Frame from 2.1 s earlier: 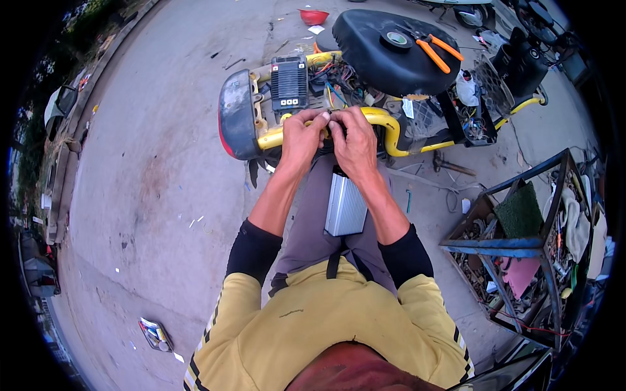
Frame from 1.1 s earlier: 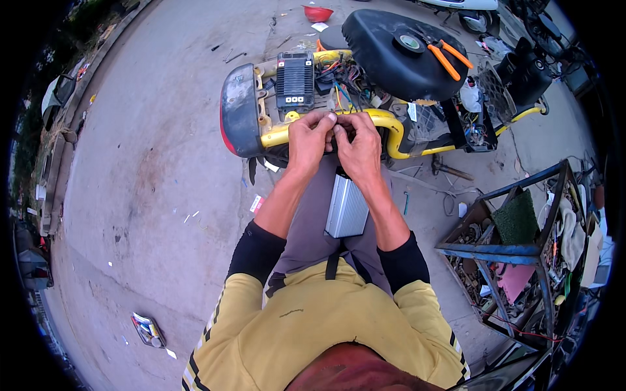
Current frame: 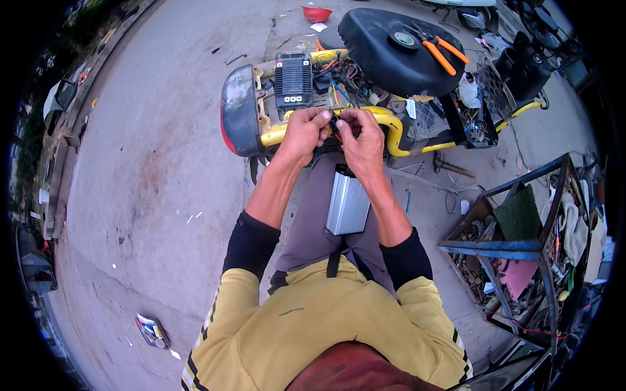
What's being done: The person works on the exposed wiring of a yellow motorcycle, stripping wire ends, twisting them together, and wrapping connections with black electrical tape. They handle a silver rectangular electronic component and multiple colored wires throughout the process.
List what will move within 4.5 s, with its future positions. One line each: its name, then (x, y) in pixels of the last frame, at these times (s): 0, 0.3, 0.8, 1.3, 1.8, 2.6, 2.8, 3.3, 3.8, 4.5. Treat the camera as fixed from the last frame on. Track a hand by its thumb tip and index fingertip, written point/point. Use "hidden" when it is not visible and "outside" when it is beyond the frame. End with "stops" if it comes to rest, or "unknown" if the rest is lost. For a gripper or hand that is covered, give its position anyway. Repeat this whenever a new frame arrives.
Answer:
colored wires with black connector block: (334, 125) (331, 125) (335, 129) (332, 128) (329, 121) (326, 113) (325, 112) (329, 118) (335, 122) (337, 123)
left hand: (330, 111)/(333, 116) (328, 111)/(335, 117) (337, 115)/(335, 119) (333, 114)/(330, 116) (324, 107)/(321, 99) (314, 115)/(320, 108) (313, 115)/(319, 108) (324, 112)/(322, 96) (329, 106)/(326, 100) (332, 110)/(324, 99)
right hand: (340, 123)/(343, 116) (335, 120)/(342, 119) (342, 120)/(346, 120) (337, 120)/(341, 118) (335, 117)/(340, 116) (329, 117)/(333, 114) (328, 118)/(332, 114) (337, 107)/(339, 106) (342, 109)/(341, 109) (342, 112)/(342, 110)

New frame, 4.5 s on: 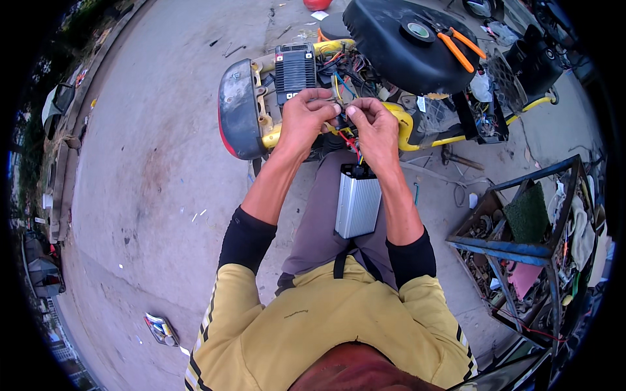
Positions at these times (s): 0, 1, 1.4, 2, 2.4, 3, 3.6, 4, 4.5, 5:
colored wires with black connector block: (343, 120) (336, 115) (332, 115) (334, 115) (334, 115) (331, 113) (326, 109) stops
left hand: (338, 107)/(328, 94) (329, 106)/(325, 96) (324, 110)/(325, 106) (324, 103)/(323, 90) (330, 103)/(330, 93) (323, 107)/(325, 102) (322, 106)/(326, 95) (320, 103)/(321, 96) (321, 110)/(319, 103) (317, 102)/(318, 110)
right hand: (349, 109)/(348, 107) (340, 109)/(348, 106) (335, 116)/(339, 108) (340, 105)/(343, 107) (340, 105)/(343, 107) (337, 105)/(340, 107) (333, 110)/(336, 108) (333, 111)/(334, 109) stops

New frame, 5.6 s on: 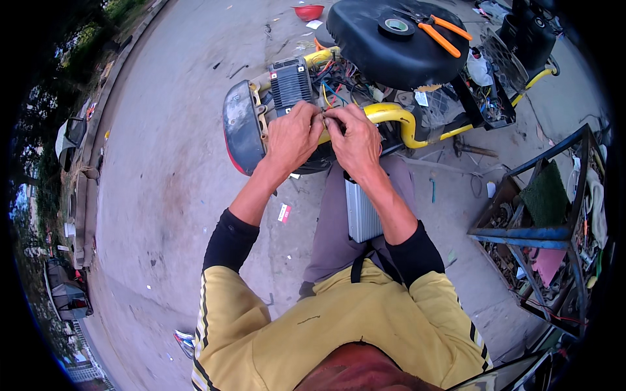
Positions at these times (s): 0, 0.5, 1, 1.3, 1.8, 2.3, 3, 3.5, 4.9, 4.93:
colored wires with black connector block: (324, 118) (323, 119) (324, 118) (323, 120) (323, 118) hidden hidden (347, 138) (360, 127) (360, 127)
left hand: (319, 116)/(315, 111) (319, 122)/(315, 116) (320, 115)/(316, 118) (318, 122)/(313, 117) (317, 114)/(314, 115) (323, 118)/(321, 112) (325, 110)/(319, 105) (336, 123)/(330, 120) (346, 119)/(341, 117) (346, 119)/(341, 117)
right hand: (329, 120)/(329, 116) (330, 120)/(330, 116) (329, 123)/(331, 117) (328, 123)/(329, 119) (329, 120)/(329, 116) (334, 116)/(335, 112) (335, 109)/(336, 108) (333, 119)/(337, 115) (350, 103)/(354, 108) (351, 103)/(354, 107)

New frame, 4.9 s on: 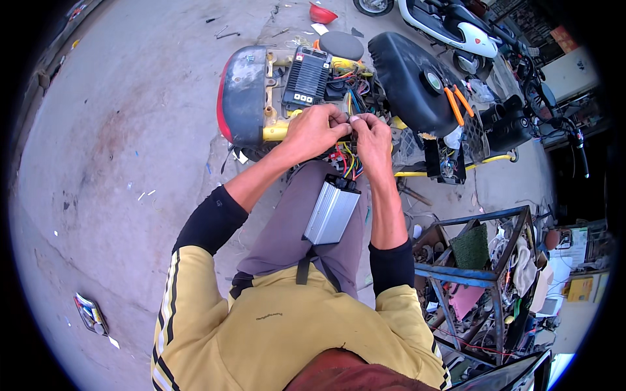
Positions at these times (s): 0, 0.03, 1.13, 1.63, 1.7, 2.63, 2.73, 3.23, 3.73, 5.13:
roll of black electrical tape: (431, 81) (431, 81) (431, 81) (431, 81) (431, 81) (364, 134) (337, 161) (292, 209) (289, 217) (277, 227)
left hand: (346, 128)/(338, 124) (347, 129)/(338, 124) (338, 122)/(331, 122) (338, 117)/(340, 113) (340, 120)/(343, 118) (339, 148)/(337, 127) (328, 177)/(324, 156) (286, 226)/(284, 213) (288, 235)/(283, 225) (277, 242)/(269, 229)
right hand: (353, 117)/(351, 121) (354, 117)/(351, 121) (350, 118)/(351, 121) (378, 132)/(378, 125) (389, 134)/(390, 126) (361, 152)/(365, 141) (332, 179)/(339, 165) (293, 229)/(296, 214) (296, 236)/(295, 221) (289, 244)/(287, 231)

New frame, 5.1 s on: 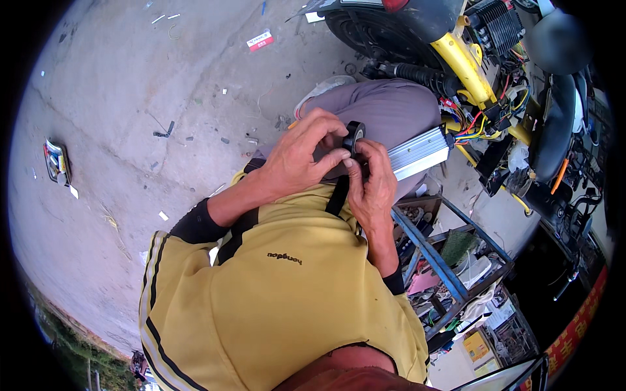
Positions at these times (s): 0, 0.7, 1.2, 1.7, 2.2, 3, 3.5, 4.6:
roll of black electrical tape: (354, 138) (358, 135) (354, 132) (350, 130) (345, 135) (344, 131) (348, 139) (431, 109)
left hand: (339, 153)/(342, 134) (338, 150)/(346, 140) (336, 148)/(344, 135) (333, 146)/(340, 135) (324, 136)/(331, 129) (322, 140)/(324, 128) (324, 149)/(327, 142) (391, 134)/(406, 103)
right hand: (348, 160)/(359, 146) (350, 156)/(360, 143) (345, 153)/(355, 139) (342, 151)/(351, 138) (339, 154)/(348, 139) (340, 152)/(350, 138) (345, 157)/(355, 143) (407, 130)/(432, 121)

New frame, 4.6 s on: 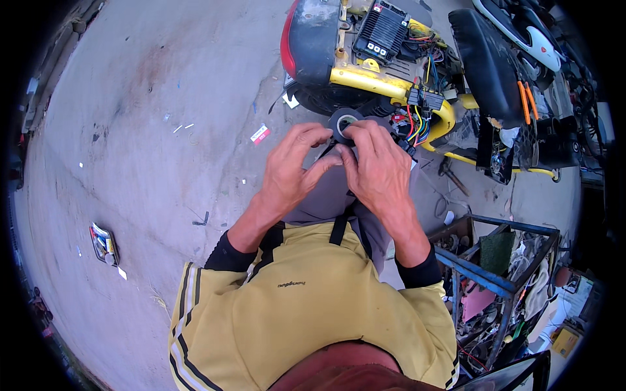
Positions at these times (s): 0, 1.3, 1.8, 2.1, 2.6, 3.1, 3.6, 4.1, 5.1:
roll of black electrical tape: (345, 125) (448, 140) (510, 69) stops
colored wires with black connector block: (424, 99) (424, 99) (424, 99) (421, 99) (407, 92) stops
strip of black electrical tape: hidden hidden (410, 57) (410, 63) (424, 81) (432, 80) (425, 76) (422, 70) (430, 84)
left hand: (334, 158)/(324, 130) (435, 169)/(456, 166) (400, 58)/(410, 49) (402, 64)/(414, 56) (413, 81)/(424, 77) (420, 81)/(434, 71) (415, 79)/(427, 69) (424, 65)/(425, 63) (417, 79)/(432, 79)
right hand: (341, 149)/(350, 133) (450, 151)/(441, 138) (507, 77)/(513, 71) (439, 101)/(443, 97) (413, 92)/(419, 92) (416, 93)/(423, 92) (412, 94)/(420, 90) stops

